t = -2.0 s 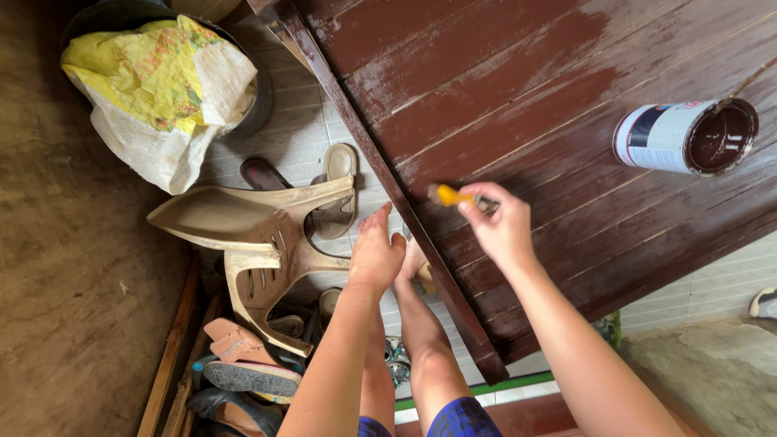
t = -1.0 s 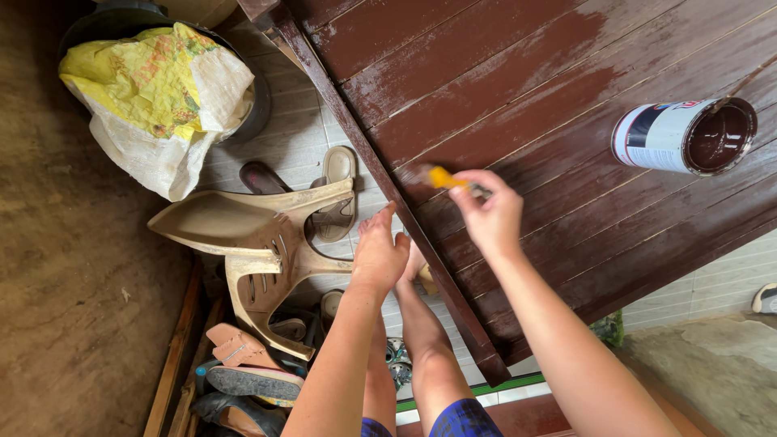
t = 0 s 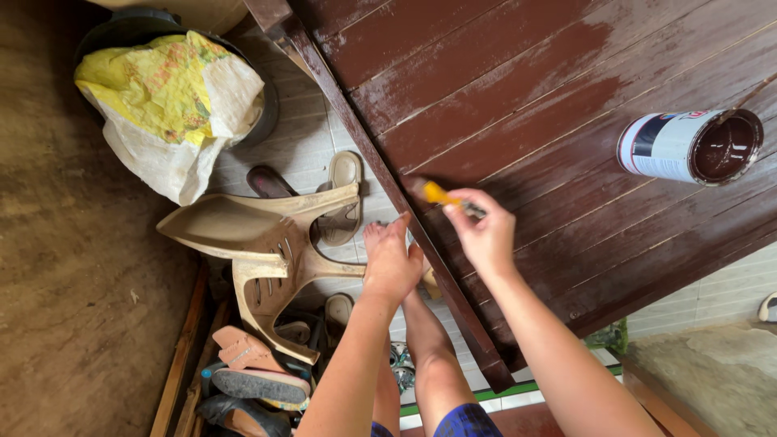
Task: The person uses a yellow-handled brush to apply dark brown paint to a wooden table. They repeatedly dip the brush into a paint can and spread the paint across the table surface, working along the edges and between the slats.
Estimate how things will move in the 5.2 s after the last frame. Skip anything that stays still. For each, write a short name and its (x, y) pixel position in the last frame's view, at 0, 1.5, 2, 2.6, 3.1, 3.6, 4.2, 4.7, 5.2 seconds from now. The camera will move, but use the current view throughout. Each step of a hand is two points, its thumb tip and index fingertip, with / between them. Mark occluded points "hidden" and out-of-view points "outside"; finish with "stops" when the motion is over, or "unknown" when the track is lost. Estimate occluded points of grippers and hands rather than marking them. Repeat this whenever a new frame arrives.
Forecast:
yellow-handled paintbrush: (446, 198) (590, 155) (582, 129) (590, 116) (551, 201) (739, 200) (739, 212) (744, 224) (700, 246)
left hand: (414, 247)/(405, 211) (420, 252)/(413, 218) (423, 251)/(419, 216) (434, 246)/(428, 212) (463, 251)/(455, 215) (508, 266)/(507, 229) (510, 275)/(507, 237) (504, 277)/(501, 238) (478, 275)/(478, 239)
right hand: (460, 201)/(463, 189) (566, 170)/(573, 160) (577, 141)/(586, 131) (590, 122)/(595, 116) (565, 220)/(571, 206) (755, 206)/(769, 202) (756, 216)/(768, 214) (767, 240)/(772, 235) (727, 280)/(706, 271)

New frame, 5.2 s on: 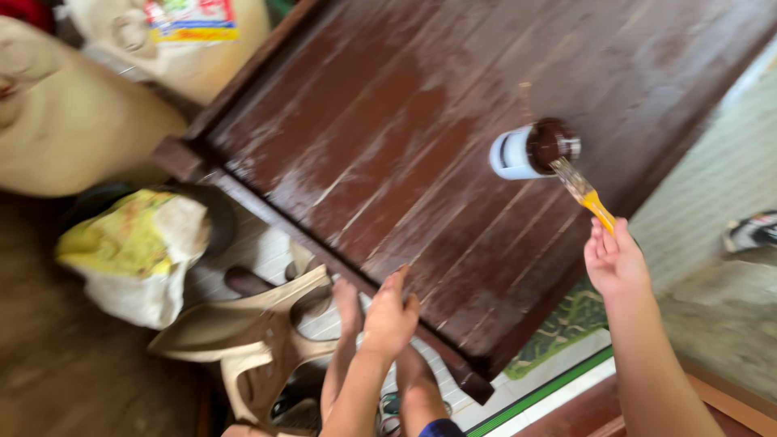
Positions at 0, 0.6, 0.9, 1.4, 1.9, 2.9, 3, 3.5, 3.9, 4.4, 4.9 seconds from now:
yellow-handled paintbrush: (590, 199) (394, 240) (378, 240) (376, 237) (371, 236) (366, 232) (366, 232) (366, 227) (367, 241) (367, 228) (366, 241)
left hand: (409, 298)/(401, 267) (363, 312)/(352, 285) (351, 316)/(342, 289) (350, 313)/(339, 287) (349, 313)/(339, 286) (346, 312)/(337, 286) (345, 312)/(337, 286) (345, 311)/(335, 285) (345, 313)/(335, 287) (342, 314)/(334, 289) (345, 305)/(336, 279)
right hand: (620, 219)/(605, 217) (412, 238)/(414, 234) (390, 237)/(394, 233) (384, 232)/(387, 231) (378, 225)/(382, 226) (372, 224)/(378, 222) (370, 224)/(377, 222) (370, 225)/(380, 220) (373, 233)/(381, 230) (370, 224)/(381, 219) (366, 249)/(381, 242)

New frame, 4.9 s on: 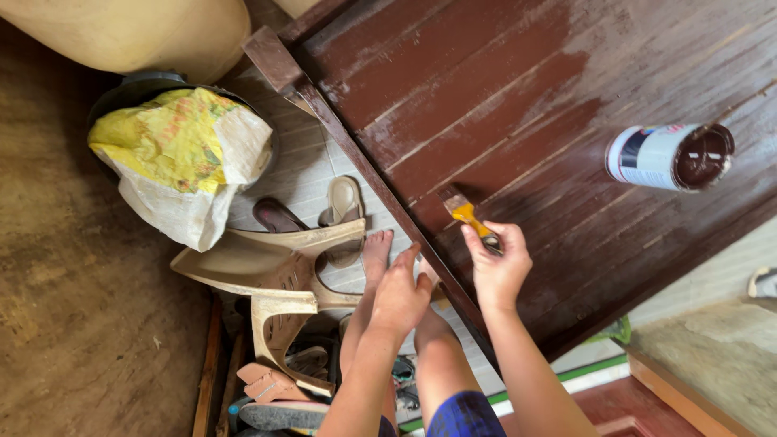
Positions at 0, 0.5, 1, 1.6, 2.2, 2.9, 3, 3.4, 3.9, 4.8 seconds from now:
yellow-handled paintbrush: (469, 217) (441, 230) (448, 208) (435, 171) (499, 137) (394, 149) (379, 165) (470, 132) (687, 239) (701, 197)
left hand: (421, 276)/(415, 246) (413, 274)/(409, 242) (411, 272)/(406, 239) (403, 269)/(397, 237) (400, 268)/(394, 235) (399, 266)/(392, 234) (397, 268)/(390, 235) (407, 276)/(400, 244) (477, 289)/(475, 255) (487, 289)/(481, 256)
right hand: (467, 226)/(485, 223) (446, 236)/(460, 233) (448, 226)/(457, 216) (443, 171)/(457, 172) (485, 159)/(492, 158) (401, 161)/(408, 156) (390, 169)/(396, 161) (474, 149)/(480, 147) (713, 252)/(736, 249) (723, 193)/(737, 200)

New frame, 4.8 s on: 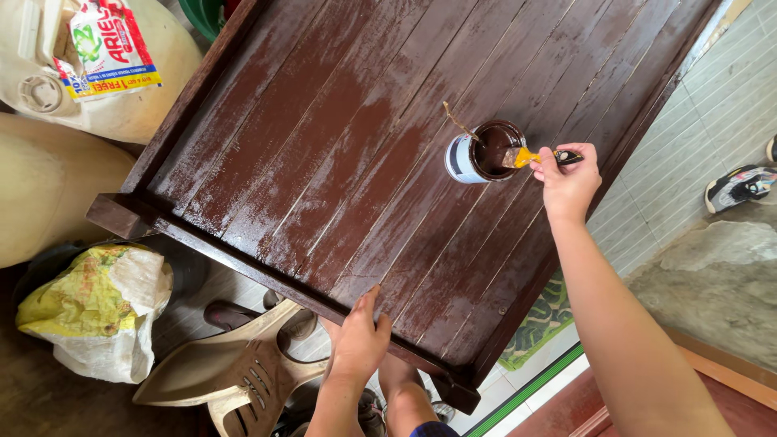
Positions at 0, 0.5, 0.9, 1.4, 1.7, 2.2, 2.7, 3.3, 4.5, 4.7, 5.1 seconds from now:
yellow-handled paintbrush: (532, 158) (557, 163) (556, 164) (559, 187) (573, 184) (386, 201) (232, 203) (208, 178) (226, 220) (252, 152) (214, 203)
left hand: (383, 314)/(374, 284) (387, 310)/(378, 280) (381, 314)/(372, 282) (371, 320)/(362, 288) (365, 320)/(355, 289) (290, 317)/(275, 289) (240, 298)/(221, 273) (238, 317)/(225, 291) (252, 306)/(238, 282) stops
right hand: (544, 148)/(558, 149) (577, 155)/(595, 156) (569, 166)/(584, 159) (588, 197)/(596, 194) (613, 208)/(595, 206) (427, 202)/(423, 201) (242, 187)/(249, 177) (206, 182)/(213, 176) (235, 198)/(238, 192) (251, 149)/(253, 144) (217, 200)/(215, 194)

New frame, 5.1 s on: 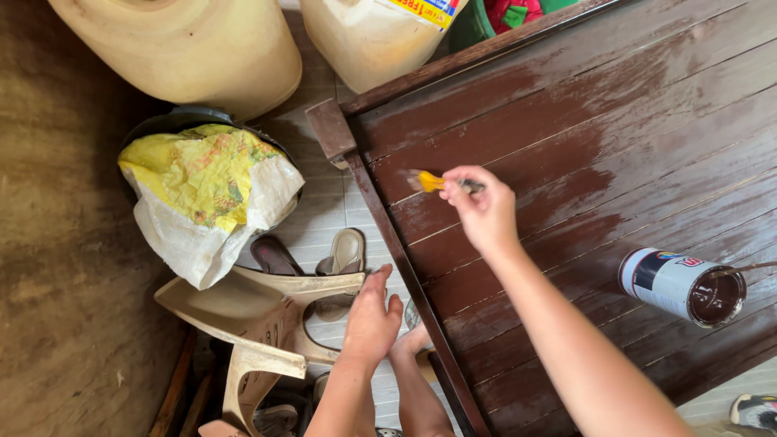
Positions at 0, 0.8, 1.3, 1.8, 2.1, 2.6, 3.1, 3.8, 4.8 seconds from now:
yellow-handled paintbrush: (438, 183) (452, 210) (450, 191) (553, 283) (627, 333) outside (776, 413) (701, 302) (752, 337)
left hand: (393, 298)/(389, 264) (399, 325)/(391, 291) (408, 331)/(400, 297) (437, 351)/(432, 308) (511, 380)/(514, 328) outside/(695, 384) outside/(713, 408) outside/(640, 392) (588, 398)/(586, 350)
right hand: (444, 183)/(444, 176) (463, 221)/(463, 206) (461, 194)/(462, 185) (603, 311)/(600, 306) (678, 378)/(669, 369) outside outside (724, 306)/(719, 305) (772, 354)/outside

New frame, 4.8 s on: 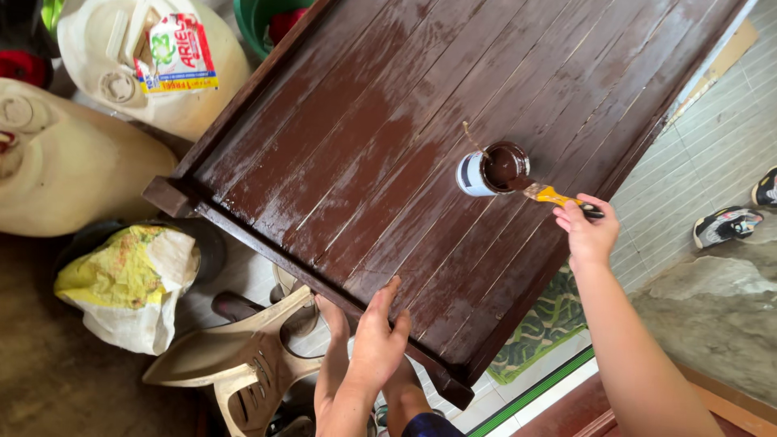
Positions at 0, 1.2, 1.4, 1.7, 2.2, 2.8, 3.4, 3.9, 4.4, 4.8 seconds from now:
yellow-handled paintbrush: (554, 198) (440, 208) (367, 218) (322, 224) (314, 233) (303, 232) (298, 240) (284, 251) (267, 267) (283, 263)
left hand: (404, 315)/(396, 281) (336, 313)/(324, 284) (312, 310)/(299, 284) (298, 305)/(286, 282) (297, 309)/(288, 286) stops
right hand: (568, 203)/(578, 197) (471, 231)/(473, 222) (399, 229)/(399, 214) (343, 226)/(339, 215) (336, 228)/(328, 222) (322, 232)/(313, 228) (311, 240)/(303, 238) (299, 258)/(290, 257) (281, 274)/(271, 272) (299, 267)/(292, 260)

